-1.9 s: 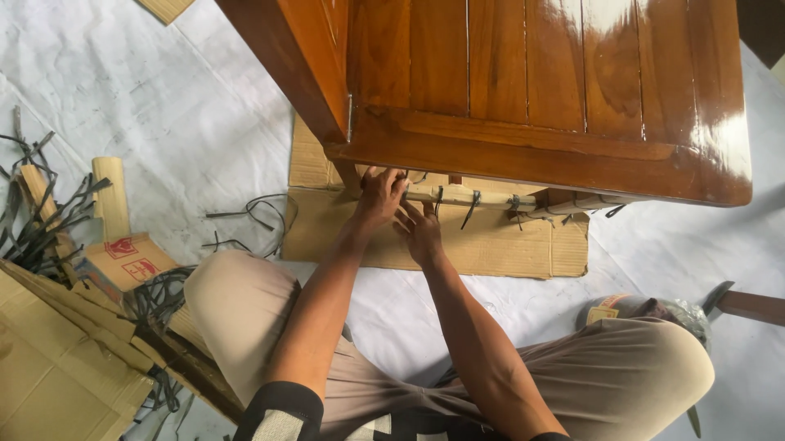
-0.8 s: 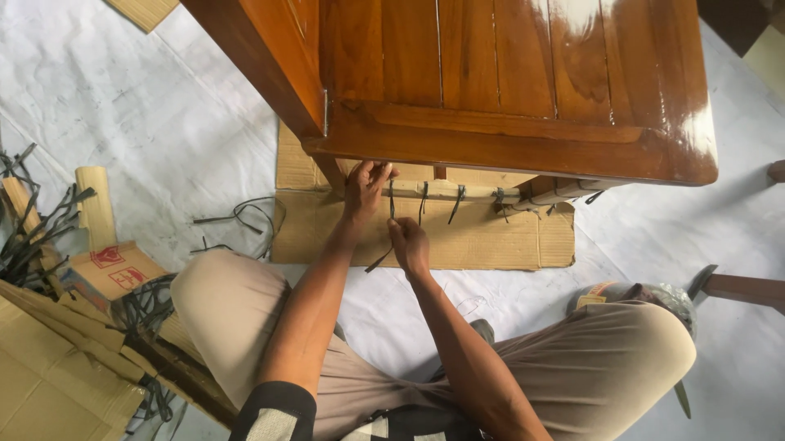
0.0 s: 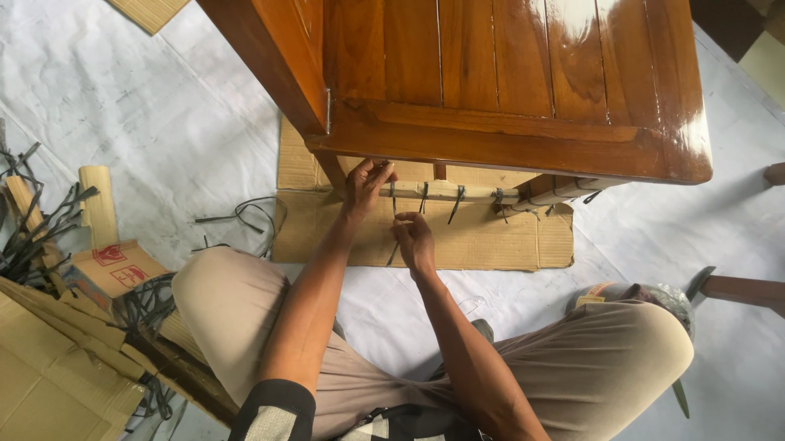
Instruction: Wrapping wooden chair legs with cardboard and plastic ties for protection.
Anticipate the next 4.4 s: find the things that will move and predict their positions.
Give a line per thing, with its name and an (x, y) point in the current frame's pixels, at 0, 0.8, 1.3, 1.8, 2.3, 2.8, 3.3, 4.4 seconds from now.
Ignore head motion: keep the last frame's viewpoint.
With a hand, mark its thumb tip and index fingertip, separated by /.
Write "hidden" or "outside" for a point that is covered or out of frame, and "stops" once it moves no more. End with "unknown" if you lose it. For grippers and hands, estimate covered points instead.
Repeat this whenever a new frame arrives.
black plastic tie: (394, 206) (395, 200) (398, 196) (392, 188) (393, 194) (391, 188) (393, 197) (389, 187)
left hand: (392, 166)/(393, 168) (402, 191)/(400, 187) (391, 196)/(395, 187) (388, 190)/(392, 181) (391, 201)/(392, 194) (386, 178)/(386, 181) (371, 166)/(378, 168) (393, 176)/(394, 181)
right hand: (395, 222)/(396, 216) (395, 215)/(392, 210) (407, 200)/(401, 197) (393, 200)/(391, 200) (398, 195)/(396, 200) (398, 196)/(398, 197) (398, 213)/(396, 207) (390, 189)/(391, 190)

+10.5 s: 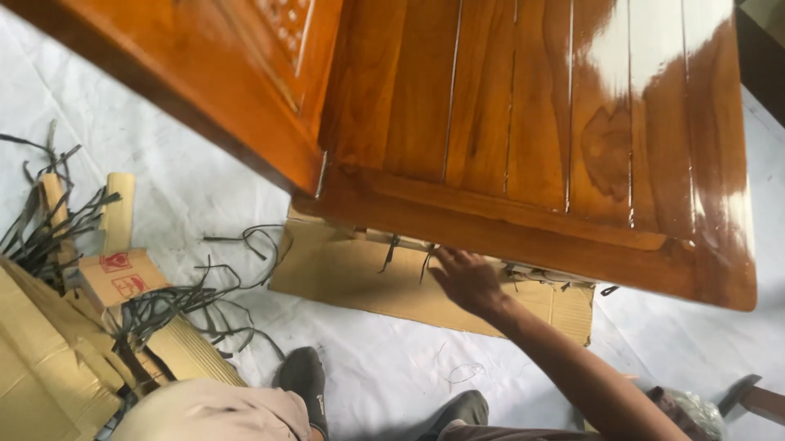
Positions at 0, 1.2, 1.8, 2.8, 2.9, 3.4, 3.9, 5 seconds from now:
corrugated cardboard strip: (191, 350) (191, 350) (191, 350) (191, 350) (191, 350) (191, 350) (246, 402) (215, 351)
black plastic tie: (258, 233) (258, 233) (258, 233) (258, 233) (258, 233) (258, 233) (258, 233) (288, 262)
left hand: (182, 436)/(186, 422) (423, 233)/(415, 211) (418, 232)/(416, 201) (308, 317)/(308, 300) (299, 325)/(297, 309) (280, 380)/(272, 356) (261, 395)/(255, 384) (221, 339)/(228, 344)
right hand: (432, 270)/(432, 254) (549, 213)/(545, 192) (506, 216)/(524, 182) (400, 301)/(389, 275) (383, 304)/(370, 279) (331, 305)/(298, 290) (319, 305)/(302, 308) (287, 302)/(286, 304)

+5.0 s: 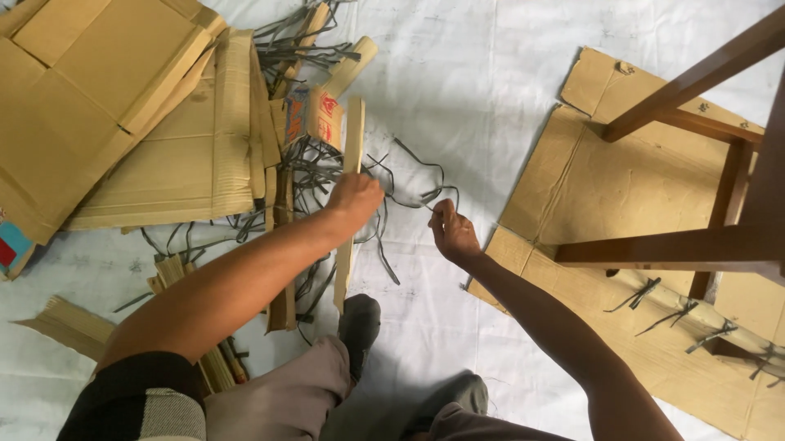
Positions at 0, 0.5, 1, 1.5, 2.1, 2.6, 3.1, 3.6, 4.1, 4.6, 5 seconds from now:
corrugated cardboard strip: (351, 196) (480, 140) (645, 236) (689, 298) (710, 280) (710, 276) (727, 280) (720, 279) (706, 276) (702, 273) (711, 273)
black plastic tie: (439, 196) (445, 240) (535, 299) (583, 335) (624, 315) (624, 316) (673, 323) (638, 316) (645, 314) (641, 303) (647, 315)
left hand: (355, 195)/(355, 203) (473, 170)/(469, 178) (595, 261)/(593, 257) (662, 317)/(671, 274) (689, 296)/(692, 258) (701, 303)/(703, 258) (737, 312)/(753, 271) (699, 317)/(736, 273) (676, 267)/(743, 231) (712, 233)/(716, 236) (697, 226)/(695, 233)
right hand: (433, 214)/(434, 213) (438, 218)/(439, 223) (554, 277)/(551, 273) (609, 314)/(611, 320) (687, 302)/(714, 295) (698, 299)/(713, 287) outside/(780, 310) (705, 294)/(724, 275) (700, 280)/(720, 269) (702, 274)/(720, 265) (709, 272)/(731, 268)

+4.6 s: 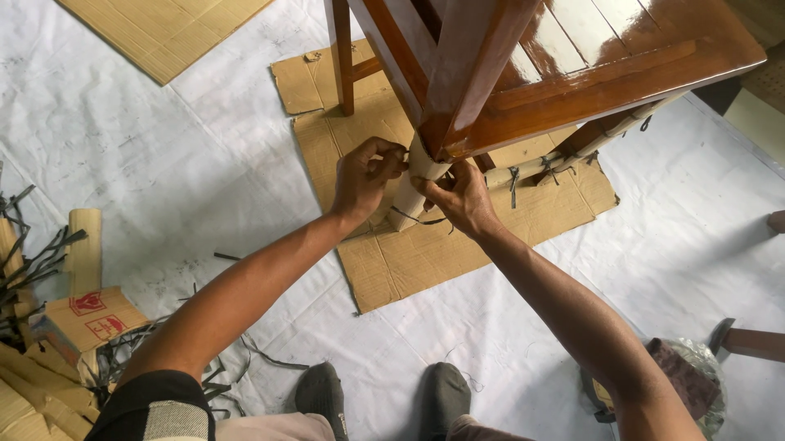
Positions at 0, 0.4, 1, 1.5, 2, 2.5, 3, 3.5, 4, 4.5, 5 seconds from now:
black plastic tie: (424, 220) (432, 226) (424, 219) (423, 221) (416, 180) (423, 190) (421, 188) (421, 189) (418, 198) (421, 212) (432, 214)
left hand: (397, 153)/(403, 151) (382, 160)/(389, 162) (381, 172)/(388, 173) (401, 196)/(400, 198) (396, 188)/(402, 191) (413, 199)/(412, 201) (424, 205)/(421, 206) (415, 216)/(421, 211) (409, 191)/(415, 191) (414, 202)/(418, 200) (427, 197)/(435, 192)
right hand: (417, 184)/(423, 165) (416, 183)/(427, 163) (407, 180)/(433, 182) (403, 179)/(426, 180) (425, 187)/(447, 174) (437, 174)/(435, 184) (427, 197)/(422, 200) (422, 195)/(414, 205) (424, 206)/(420, 211) (440, 205)/(432, 194) (437, 219)/(428, 218)

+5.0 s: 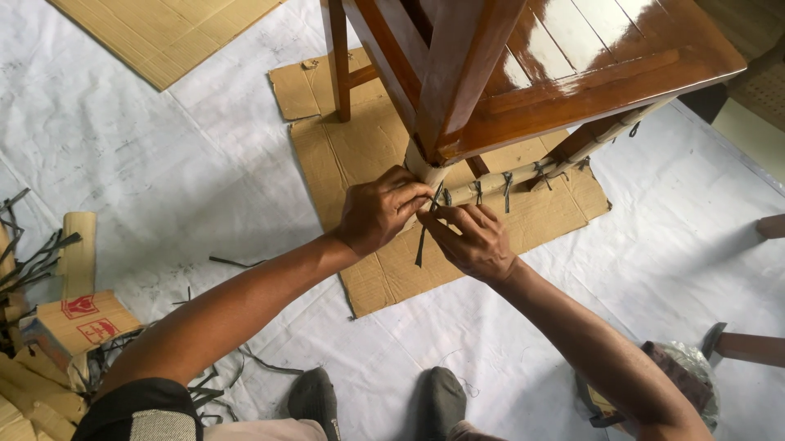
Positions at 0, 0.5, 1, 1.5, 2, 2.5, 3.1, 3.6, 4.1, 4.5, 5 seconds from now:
black plastic tie: (428, 213) (429, 198) (423, 199) (421, 200) (421, 190) (424, 186) (426, 190) (418, 192) (418, 207) (422, 199) (425, 195)
left hand: (424, 196)/(431, 192) (418, 196)/(422, 196) (414, 200)/(419, 197) (420, 210)/(420, 200) (399, 191)/(404, 190) (398, 172)/(399, 176) (395, 195)/(412, 192) (407, 208)/(406, 210) (397, 202)/(414, 196) (403, 194)/(418, 194) (408, 197)/(415, 197)
right hand: (434, 218)/(424, 217) (441, 201)/(438, 194) (433, 205)/(428, 206) (427, 204)/(432, 210) (437, 196)/(442, 196) (453, 189)/(458, 193) (445, 211)/(436, 203) (428, 206)/(420, 196) (416, 204)/(415, 203) (425, 205)/(421, 204) (419, 202)/(433, 202)

